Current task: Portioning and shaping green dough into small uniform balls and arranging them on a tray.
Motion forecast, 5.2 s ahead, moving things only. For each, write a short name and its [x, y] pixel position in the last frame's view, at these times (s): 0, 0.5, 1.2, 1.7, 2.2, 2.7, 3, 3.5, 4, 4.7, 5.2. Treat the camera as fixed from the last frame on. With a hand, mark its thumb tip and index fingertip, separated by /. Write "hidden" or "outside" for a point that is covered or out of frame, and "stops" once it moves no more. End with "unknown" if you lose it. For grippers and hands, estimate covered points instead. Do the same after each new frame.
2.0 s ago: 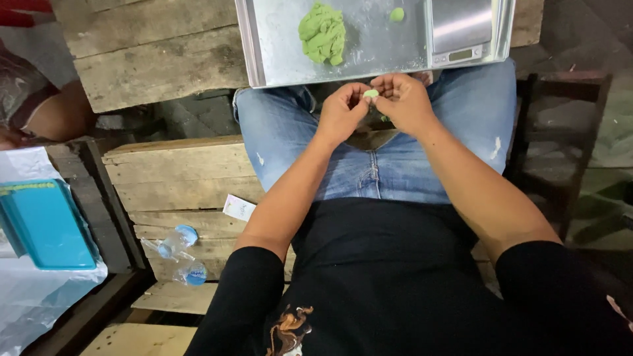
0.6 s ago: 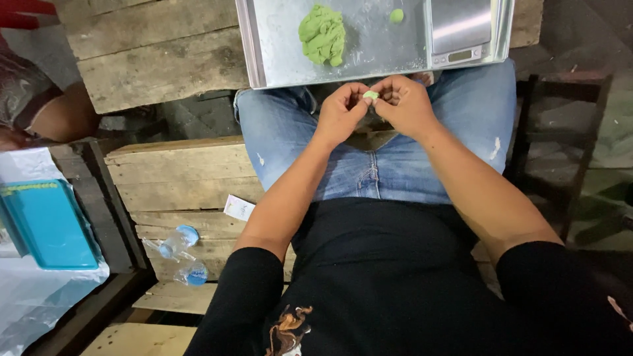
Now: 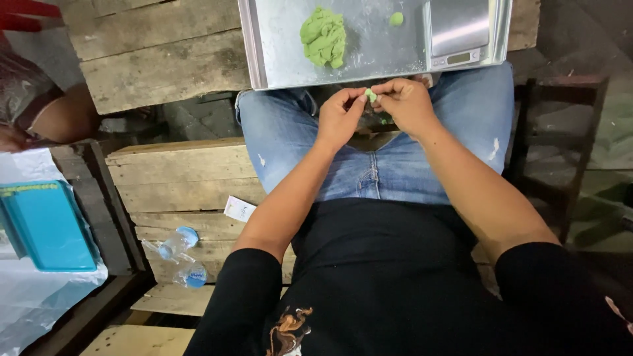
small green dough piece: [371, 95] [368, 96] [370, 101] [372, 93] [348, 83] [337, 79] [344, 83] [367, 108] [363, 116] [367, 119] [362, 118]
left hand: [363, 97]/[364, 92] [364, 98]/[366, 94] [364, 98]/[362, 93] [365, 96]/[368, 86] [344, 84]/[351, 74] [336, 84]/[335, 69] [341, 88]/[345, 72] [368, 115]/[366, 95] [359, 120]/[359, 110] [364, 118]/[368, 110] [366, 119]/[367, 104]
right hand: [380, 96]/[374, 90] [375, 101]/[372, 89] [370, 104]/[367, 93] [379, 94]/[374, 87] [365, 67]/[362, 61] [328, 30]/[328, 29] [350, 79]/[347, 78] [372, 112]/[376, 100] [371, 117]/[370, 106] [371, 111]/[371, 110] [368, 117]/[368, 114]

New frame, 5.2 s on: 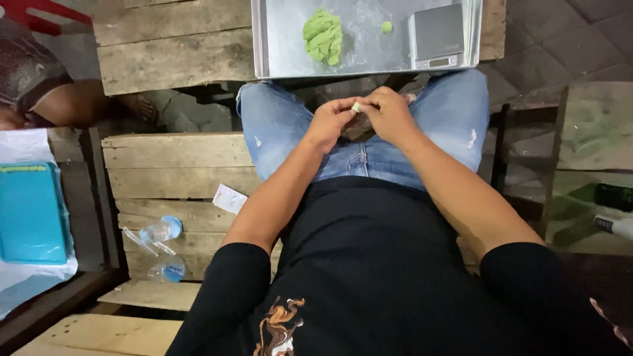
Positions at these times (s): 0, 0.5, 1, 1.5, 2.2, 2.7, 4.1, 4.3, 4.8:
small green dough piece: [356, 107] [360, 100] [354, 114] [345, 133] hidden hidden [353, 154] hidden hidden
left hand: [359, 108]/[361, 96] [356, 102]/[355, 102] [303, 93]/[357, 67] [301, 94]/[376, 70] [285, 113]/[356, 84] [262, 120]/[338, 66] [291, 139]/[354, 69] [312, 141]/[363, 83] [327, 146]/[354, 86]
right hand: [362, 104]/[362, 102] [362, 103]/[359, 95] [345, 140]/[343, 138] [346, 135]/[359, 127] [323, 160]/[321, 70] [303, 230]/[288, 141] [349, 184]/[350, 91] [337, 250]/[317, 151] [349, 223]/[337, 114]

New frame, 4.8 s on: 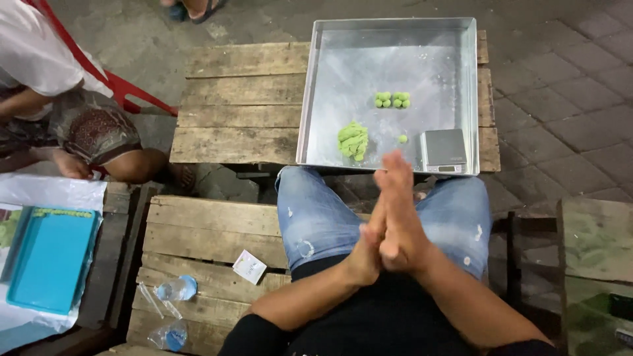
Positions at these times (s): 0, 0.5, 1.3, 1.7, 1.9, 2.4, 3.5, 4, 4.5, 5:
left hand: [362, 214]/[384, 175] [362, 273]/[378, 187] [369, 259]/[377, 178] [368, 230]/[372, 167] [391, 262]/[405, 199] [362, 253]/[372, 178] [370, 240]/[367, 170] [389, 255]/[396, 187] [373, 250]/[375, 173] [372, 239]/[379, 171]
right hand: [377, 278]/[374, 190] [403, 261]/[404, 180] [409, 273]/[408, 178] [399, 298]/[383, 214] [432, 234]/[421, 163] [382, 258]/[386, 196] [402, 319]/[374, 232] [409, 295]/[390, 201] [406, 292]/[398, 195] [408, 292]/[398, 194]

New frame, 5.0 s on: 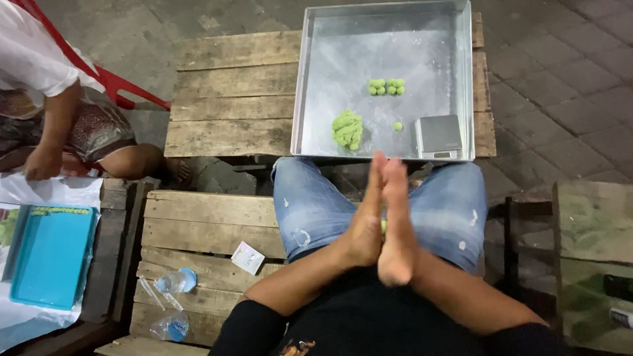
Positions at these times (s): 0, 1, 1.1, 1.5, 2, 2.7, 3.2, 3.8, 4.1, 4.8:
left hand: [364, 228]/[371, 160] [353, 206]/[363, 155] [371, 225]/[381, 164] [368, 216]/[380, 165] [353, 204]/[363, 153] [342, 202]/[358, 153] [356, 197]/[365, 154] [366, 225]/[374, 166] [368, 212]/[378, 164] [364, 201]/[375, 158]
right hand: [400, 279]/[389, 183] [381, 251]/[387, 169] [388, 243]/[394, 161] [397, 240]/[395, 154] [391, 232]/[392, 155] [379, 246]/[376, 165] [405, 236]/[376, 183] [395, 247]/[392, 158] [400, 257]/[396, 162] [393, 261]/[387, 174]

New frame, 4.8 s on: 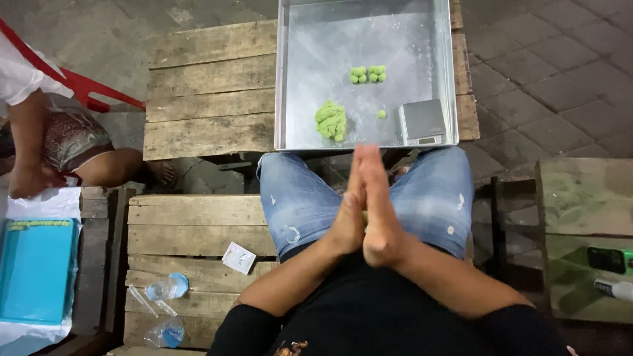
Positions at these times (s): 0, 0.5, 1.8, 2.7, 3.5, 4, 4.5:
left hand: [347, 194]/[357, 149] [339, 203]/[354, 149] [338, 184]/[344, 142] [348, 196]/[359, 151] [335, 186]/[345, 142] [337, 182]/[344, 143] [349, 194]/[359, 150]
right hand: [380, 254]/[368, 165] [369, 216]/[371, 142] [365, 256]/[355, 173] [375, 209]/[373, 137] [369, 218]/[364, 149] [361, 251]/[350, 175] [368, 225]/[363, 157]

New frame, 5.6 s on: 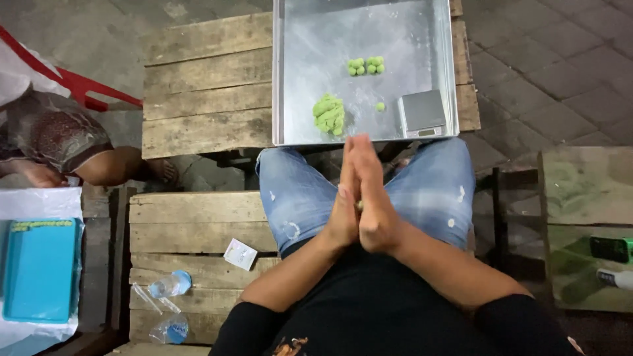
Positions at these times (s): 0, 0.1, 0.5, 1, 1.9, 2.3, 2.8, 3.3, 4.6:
right hand: [364, 224]/[354, 151] [370, 203]/[369, 134] [371, 199]/[368, 139] [364, 243]/[345, 168] [378, 219]/[367, 138] [373, 207]/[365, 135] [362, 235]/[349, 159] [368, 219]/[364, 149] [366, 217]/[362, 147]

